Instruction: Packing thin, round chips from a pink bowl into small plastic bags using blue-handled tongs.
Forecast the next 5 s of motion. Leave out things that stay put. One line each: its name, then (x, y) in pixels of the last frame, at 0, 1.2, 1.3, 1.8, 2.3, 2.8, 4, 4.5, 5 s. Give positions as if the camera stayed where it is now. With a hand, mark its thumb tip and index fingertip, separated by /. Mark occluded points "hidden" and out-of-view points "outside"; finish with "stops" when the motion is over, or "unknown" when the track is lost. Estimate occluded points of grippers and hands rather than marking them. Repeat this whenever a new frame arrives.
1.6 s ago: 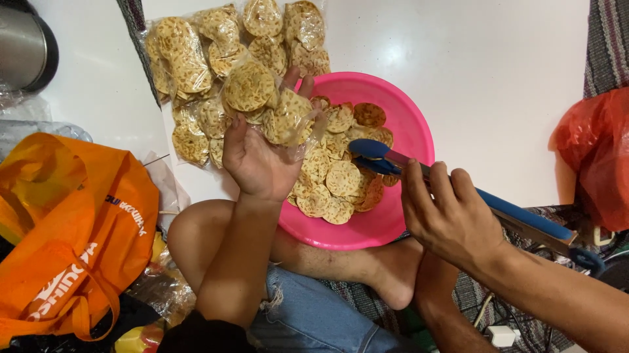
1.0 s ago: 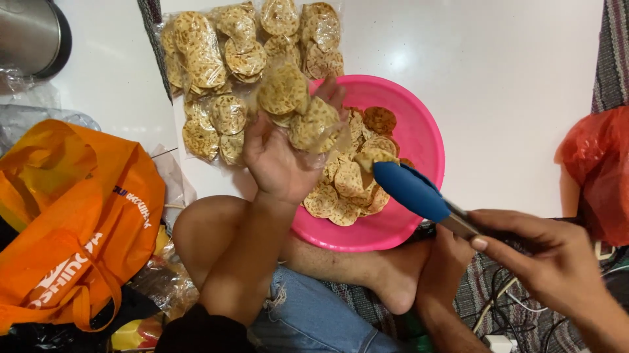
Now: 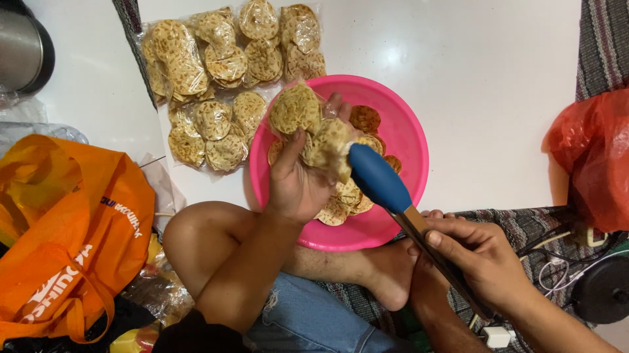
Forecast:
blue-tipped metal tongs: (425, 238) (430, 249) (428, 248) (435, 265) (436, 268) (475, 259) (441, 250) (456, 254) (439, 254)
small clear bag of chips: (313, 129) (325, 130) (328, 133) (324, 132) (325, 133) (341, 137) (303, 119) (295, 115) (296, 115)
thin round chip: (341, 160) (344, 147) (348, 142) (344, 152) hidden hidden hidden hidden hidden
left hand: (303, 134)/(331, 99) (323, 140)/(354, 114) (331, 149)/(342, 110) (309, 139)/(352, 111) (311, 139)/(335, 104) (322, 124)/(358, 110) (282, 138)/(302, 88) (274, 130)/(301, 86) (273, 131)/(298, 87)
right hand: (433, 240)/(415, 228) (445, 268)/(431, 261) (437, 262)/(424, 260) (444, 275)/(427, 268) (466, 276)/(433, 270) (522, 253)/(454, 247) (430, 191)/(394, 202) (456, 208)/(410, 230) (430, 203)/(399, 218)

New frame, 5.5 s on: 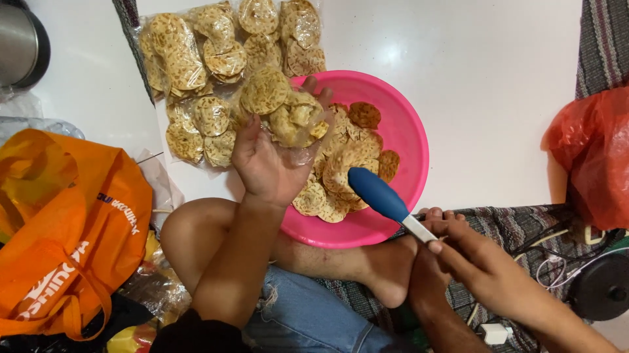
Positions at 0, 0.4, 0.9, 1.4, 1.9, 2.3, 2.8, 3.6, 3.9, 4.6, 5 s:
blue-tipped metal tongs: (440, 247) (452, 255) (441, 249) (429, 244) (414, 236) (443, 250) (415, 250) (416, 241) (413, 242) (413, 246) (403, 167)
small clear bag of chips: (283, 108) (271, 104) (283, 106) (284, 109) (285, 110) (290, 112) (307, 122) (322, 130) (322, 129) (312, 121) (235, 115)
small bunch of round chips: hidden (343, 149) (343, 149) (343, 149) (350, 146) (356, 170) (340, 167) (340, 155) (341, 154) (331, 140) hidden
left hand: (259, 119)/(283, 75) (245, 116)/(274, 73) (261, 120)/(277, 72) (259, 123)/(281, 77) (260, 124)/(284, 77) (264, 122)/(289, 80) (285, 128)/(316, 93) (310, 131)/(338, 98) (300, 124)/(332, 94) (319, 136)/(317, 93) (252, 159)/(219, 66)
right hand: (437, 248)/(418, 235) (446, 254)/(433, 237) (419, 199)/(409, 236) (406, 203)/(392, 222) (389, 196)/(378, 207) (444, 253)/(424, 222) (414, 252)/(399, 222) (412, 244)/(400, 211) (411, 246)/(398, 217) (416, 255)/(403, 221) (387, 206)/(438, 140)

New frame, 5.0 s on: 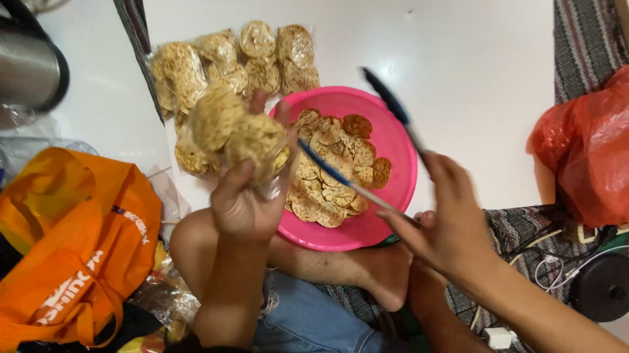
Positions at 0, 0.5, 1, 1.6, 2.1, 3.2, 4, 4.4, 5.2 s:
blue-tipped metal tongs: (393, 176) (374, 172) (346, 169) stops
small clear bag of chips: (239, 132) (305, 186) (375, 212) (403, 226) (413, 216) (394, 246) (415, 246) (400, 232) (402, 257)
left hand: (253, 169)/(226, 93) (293, 204)/(300, 141) (339, 215)/(310, 166) (374, 224)/(376, 218) (383, 235)/(388, 224) (394, 255)/(392, 251) (433, 273)/(422, 246) (362, 228)/(345, 159) (407, 276)/(408, 243)
right hand: (380, 213)/(424, 150) (391, 205)/(393, 149) (427, 221)/(419, 205) (426, 230)/(426, 210) (441, 233)/(440, 225) (418, 288)/(424, 178) (392, 263)/(385, 241) (384, 272)/(373, 229) (472, 182)/(425, 203)

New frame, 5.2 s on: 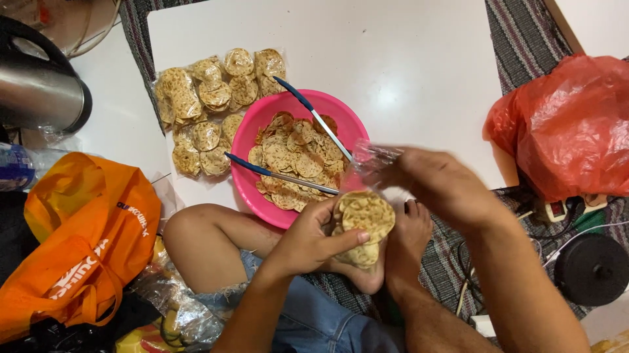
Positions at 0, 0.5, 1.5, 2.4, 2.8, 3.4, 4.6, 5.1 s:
small clear bag of chips: (362, 226) (359, 230) (346, 223) (244, 74) (243, 77) (242, 84) (244, 75) (244, 75)
left hand: (367, 242)/(369, 216) (358, 241)/(366, 214) (347, 228)/(354, 207) (224, 72)/(217, 42) (254, 84)/(229, 51) (237, 99)/(239, 60) unknown
right hand: (408, 152)/(377, 178) (439, 143)/(418, 134) (359, 237)/(341, 208) (361, 271)/(355, 232) (366, 263)/(358, 232) (383, 223)/(383, 199) (414, 242)/(432, 230) (410, 237)/(425, 229)

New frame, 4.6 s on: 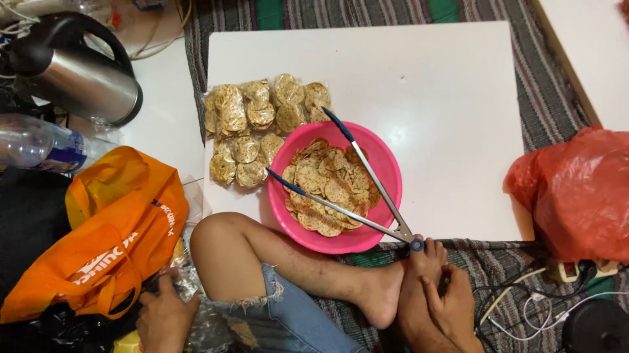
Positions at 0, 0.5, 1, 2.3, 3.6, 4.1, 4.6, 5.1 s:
small empty clear plastic bag: hidden hidden hidden (424, 181) (433, 185) (462, 179) (437, 159) (427, 214)
right hand: (422, 280)/(440, 272) (418, 275)/(434, 269) (420, 276)/(435, 267) (452, 196)/(440, 168) (447, 216)/(449, 206) (455, 212)/(466, 216) (444, 207)/(454, 208) (449, 223)/(439, 202)

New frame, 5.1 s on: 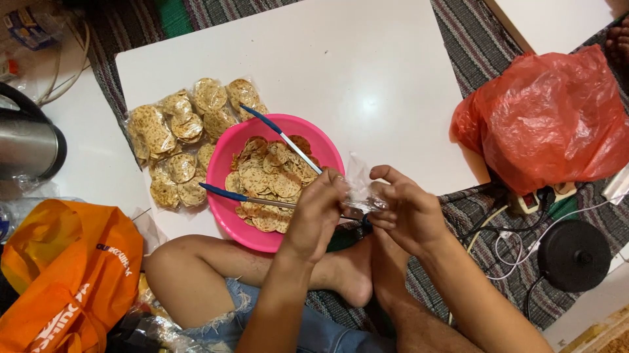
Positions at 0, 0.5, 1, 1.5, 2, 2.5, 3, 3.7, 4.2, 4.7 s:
small empty clear plastic bag: (360, 186) (347, 148) (346, 179) (355, 158) (339, 170) (359, 191) (354, 183) (338, 196) (333, 201) (327, 201)
left hand: (349, 181)/(342, 185) (355, 179)/(342, 187) (347, 185)/(334, 179) (343, 178)/(349, 182) (344, 186)/(337, 199) (349, 197)/(348, 197) (362, 205)/(313, 175) (310, 211)/(328, 170) (318, 192)/(337, 177) (310, 198)/(317, 170)
right hand: (383, 190)/(373, 171) (370, 178)/(375, 178) (363, 194)/(371, 183) (370, 186)/(366, 177) (362, 175)/(374, 180) (382, 189)/(377, 173) (377, 190)/(387, 191) (345, 210)/(346, 217) (337, 226)/(338, 224) (337, 221)/(344, 199)

